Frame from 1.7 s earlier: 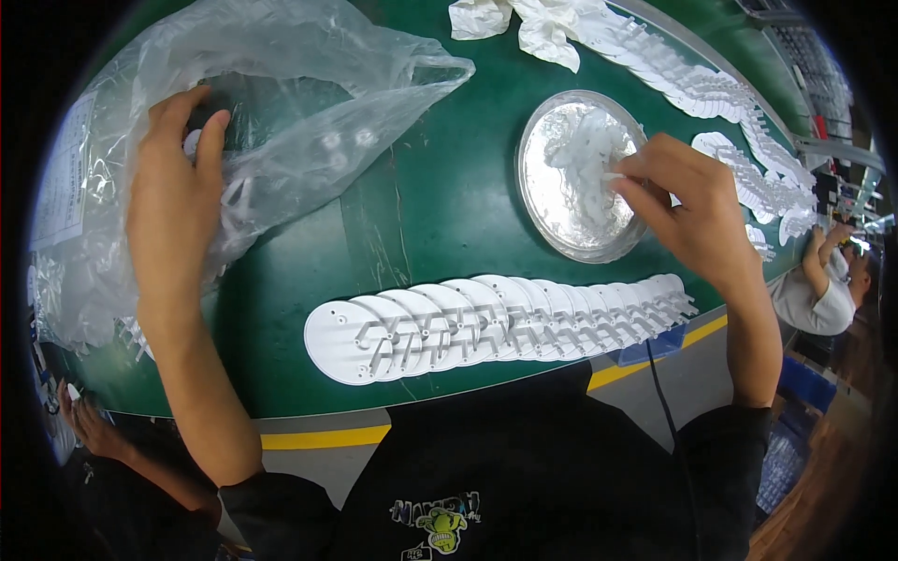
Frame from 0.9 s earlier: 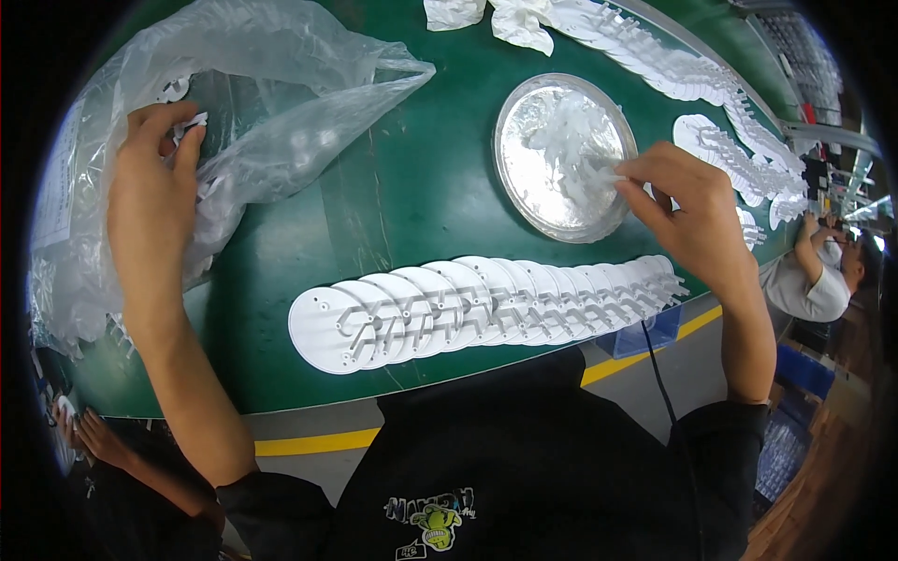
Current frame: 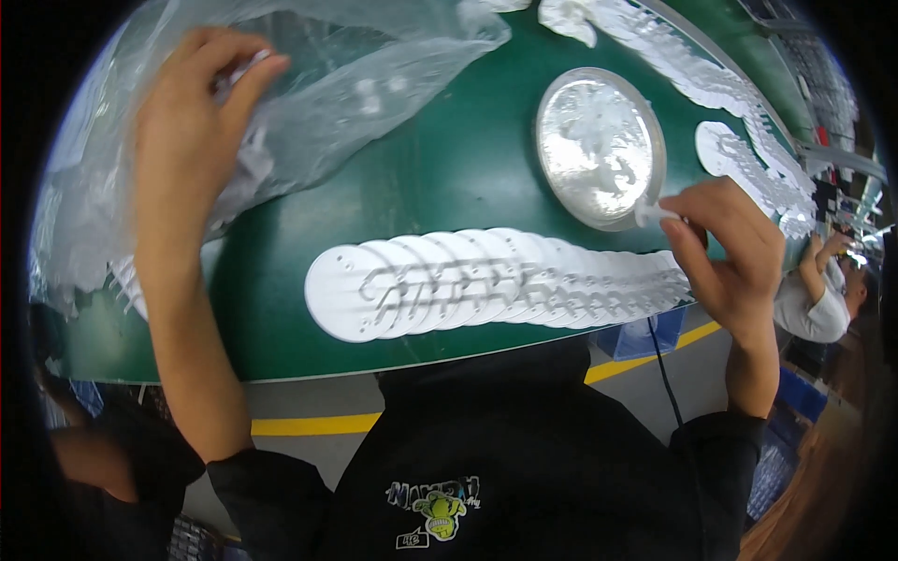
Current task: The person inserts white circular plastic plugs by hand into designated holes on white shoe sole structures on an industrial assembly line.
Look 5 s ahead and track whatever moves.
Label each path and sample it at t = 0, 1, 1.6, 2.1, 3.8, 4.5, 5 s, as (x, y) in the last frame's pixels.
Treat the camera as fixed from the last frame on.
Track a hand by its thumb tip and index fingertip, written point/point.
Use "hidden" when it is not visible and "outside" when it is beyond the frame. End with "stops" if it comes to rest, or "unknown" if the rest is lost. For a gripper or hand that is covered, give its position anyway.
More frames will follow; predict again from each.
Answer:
white plastic gear plug: (650, 212) (657, 192) (634, 224) (536, 300) hidden hidden hidden
white plastic gear plug: (261, 58) (297, 53) (299, 52) hidden (656, 227) (658, 201) (654, 198)
white plastic gear plug: hidden hidden hidden hidden (295, 64) (257, 72) (259, 78)
left hand: (267, 64)/(256, 42) (307, 66)/(300, 51) (295, 72)/(300, 53) (317, 68)/(313, 52) (284, 60)/(261, 34) (280, 63)/(249, 35) (286, 73)/(266, 53)
right hand: (666, 221)/(669, 207) (684, 225)/(672, 200) (654, 244)/(652, 226) (559, 316)/(560, 291) (684, 261)/(673, 231) (683, 217)/(673, 196) (671, 212)/(675, 195)

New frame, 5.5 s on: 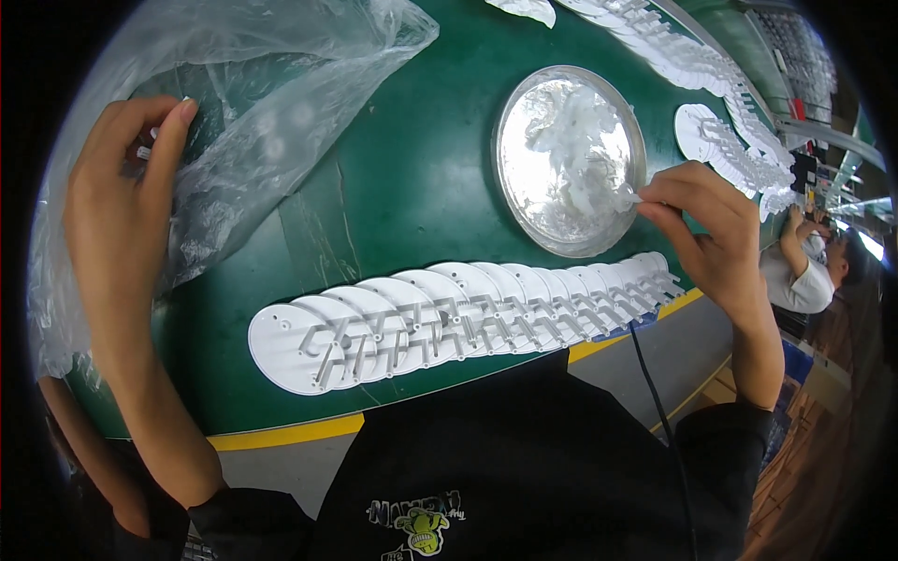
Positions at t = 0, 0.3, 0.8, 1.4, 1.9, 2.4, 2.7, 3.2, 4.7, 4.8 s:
white plastic gear plug: (627, 198) (628, 195) (610, 250) (466, 337) hidden hidden hidden hidden hidden hidden
white plastic gear plug: (154, 135) (158, 131) (145, 114) (269, 178) (233, 197) (472, 288) (647, 147) (603, 157) (407, 360) (400, 358)
left hand: (179, 119)/(164, 112) (183, 118)/(168, 111) (179, 110)/(166, 72) (319, 159)/(280, 157) (287, 191)/(237, 200) (456, 349)/(430, 224) (150, 108)/(132, 93) (235, 140)/(225, 108) (199, 123)/(174, 106) (210, 120)/(177, 119)
right hand: (646, 211)/(652, 195) (658, 214)/(644, 190) (630, 258)/(639, 238) (510, 354)/(494, 340) (460, 370)/(434, 342) (534, 273)/(534, 268) (669, 155)/(670, 140) (614, 165)/(621, 148) (449, 374)/(436, 360) (442, 371)/(428, 357)

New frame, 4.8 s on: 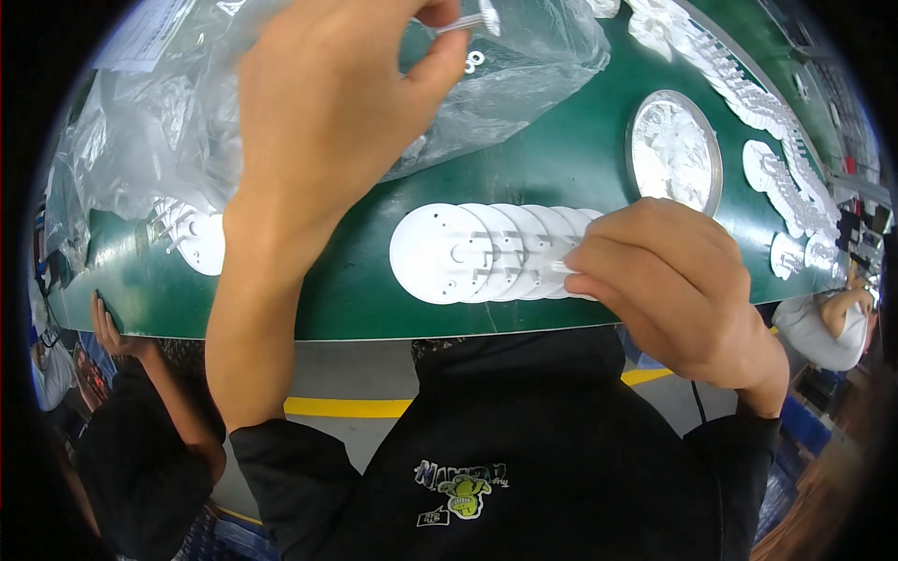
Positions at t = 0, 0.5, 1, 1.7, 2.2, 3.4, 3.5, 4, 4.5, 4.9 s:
white plastic gear plug: (481, 18) (484, 9) (631, 49) (680, 159) (700, 165) (537, 269) (524, 265) (530, 264) (520, 272) hidden
white plastic gear plug: hidden hidden hidden (324, 25) (344, 21) (552, 83) (547, 83) (551, 45) (549, 30) outside
left hand: (442, 36)/(430, 18) (508, 25)/(489, 10) (547, 132)/(565, 56) (307, 26)/(288, 21) (332, 27)/(317, 22) (556, 69)/(578, 64) (553, 81)/(573, 80) (559, 57)/(565, 39) (554, 22)/outside outside
right hand: (581, 287)/(589, 258) (580, 303)/(586, 273) (632, 108)/(608, 24) (694, 166)/(696, 154) (716, 176)/(723, 165) (567, 300)/(577, 265) (551, 293)/(562, 262) (559, 283)/(566, 253) (560, 298)/(557, 263) (582, 257)/(593, 209)

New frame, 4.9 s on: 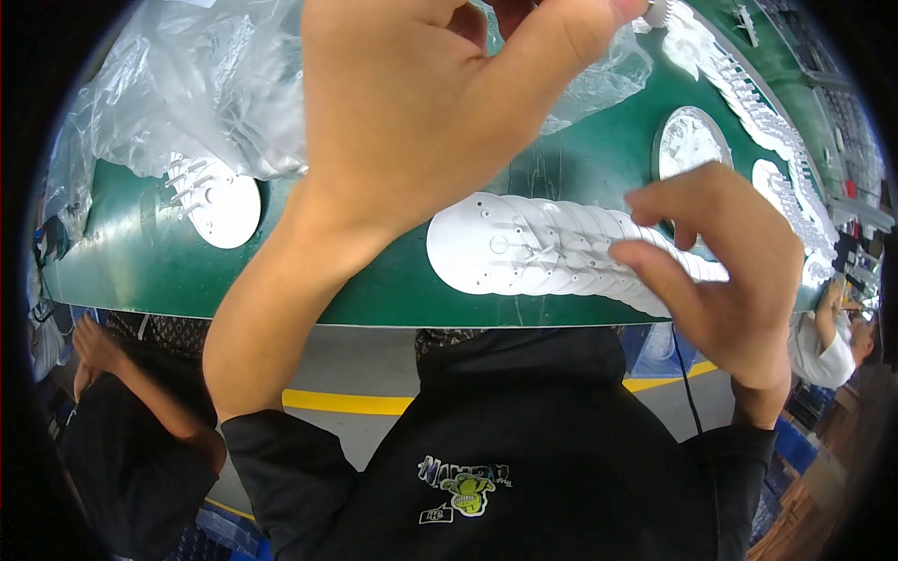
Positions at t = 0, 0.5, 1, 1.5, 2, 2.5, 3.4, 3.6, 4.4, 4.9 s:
white plastic gear plug: hidden hidden hidden hidden (593, 273) (566, 289) (605, 279) (582, 293) hidden hidden
white plastic gear plug: (654, 13) (638, 17) (438, 235) (492, 297) (496, 292) (511, 283) (504, 288) (505, 288) (869, 325) (738, 211)
clear plastic bag of parts: (288, 73) (288, 73) (288, 73) (288, 73) (288, 73) (288, 73) (288, 73) (288, 73) (288, 73) (291, 91)
left hand: (627, 3)/outside (597, 14)/outside (415, 253)/(411, 215) (485, 306)/(475, 296) (488, 301)/(478, 291) (493, 289)/(488, 283) (495, 294)/(487, 284) (495, 291)/(487, 281) (703, 296)/(711, 262) (335, 48)/(301, 34)
right hand: (620, 258)/(639, 212) (553, 235)/(543, 215) (558, 228)/(538, 217) (537, 255)/(537, 232) (645, 287)/(639, 273) (605, 303)/(593, 286) (626, 280)/(638, 266) (605, 297)/(611, 285) (852, 362)/(837, 279) (751, 222)/(754, 211)

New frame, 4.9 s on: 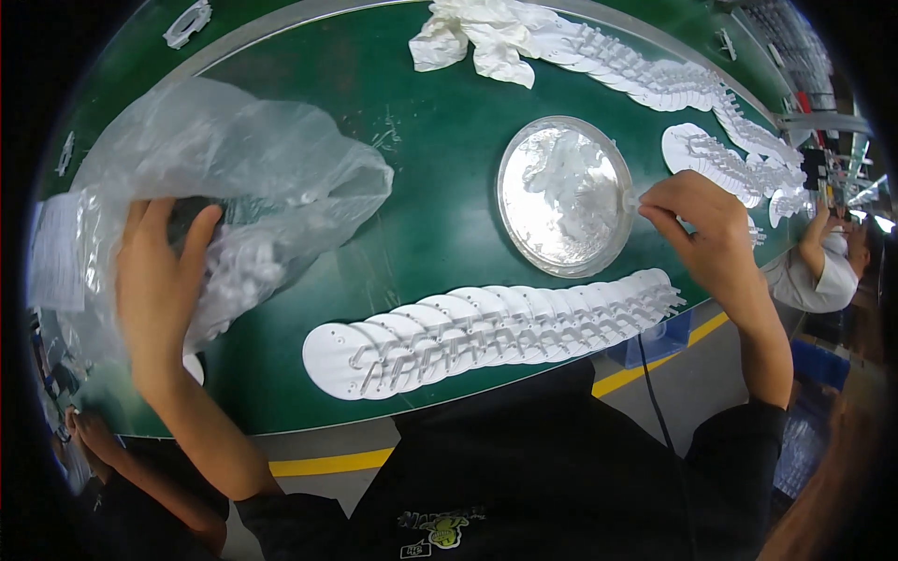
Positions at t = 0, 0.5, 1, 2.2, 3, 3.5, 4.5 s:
white plastic gear plug: (633, 205) (610, 214) (617, 204) (621, 206) (625, 233) (584, 311) (381, 364)
clear plastic bag of parts: (210, 203) (217, 210) (223, 205) (201, 227) (192, 222) (232, 221) (248, 227)
left hand: (201, 207)/(178, 199) (206, 222)/(181, 236) (196, 224)/(171, 228) (175, 248)/(152, 239) (162, 231)/(141, 222) (223, 192)/(204, 176) (230, 189)/(216, 172)
right hand: (653, 211)/(652, 198) (643, 233)/(631, 212) (647, 223)/(641, 205) (652, 236)/(643, 214) (652, 251)/(645, 237) (591, 325)/(610, 295) (403, 359)/(390, 360)

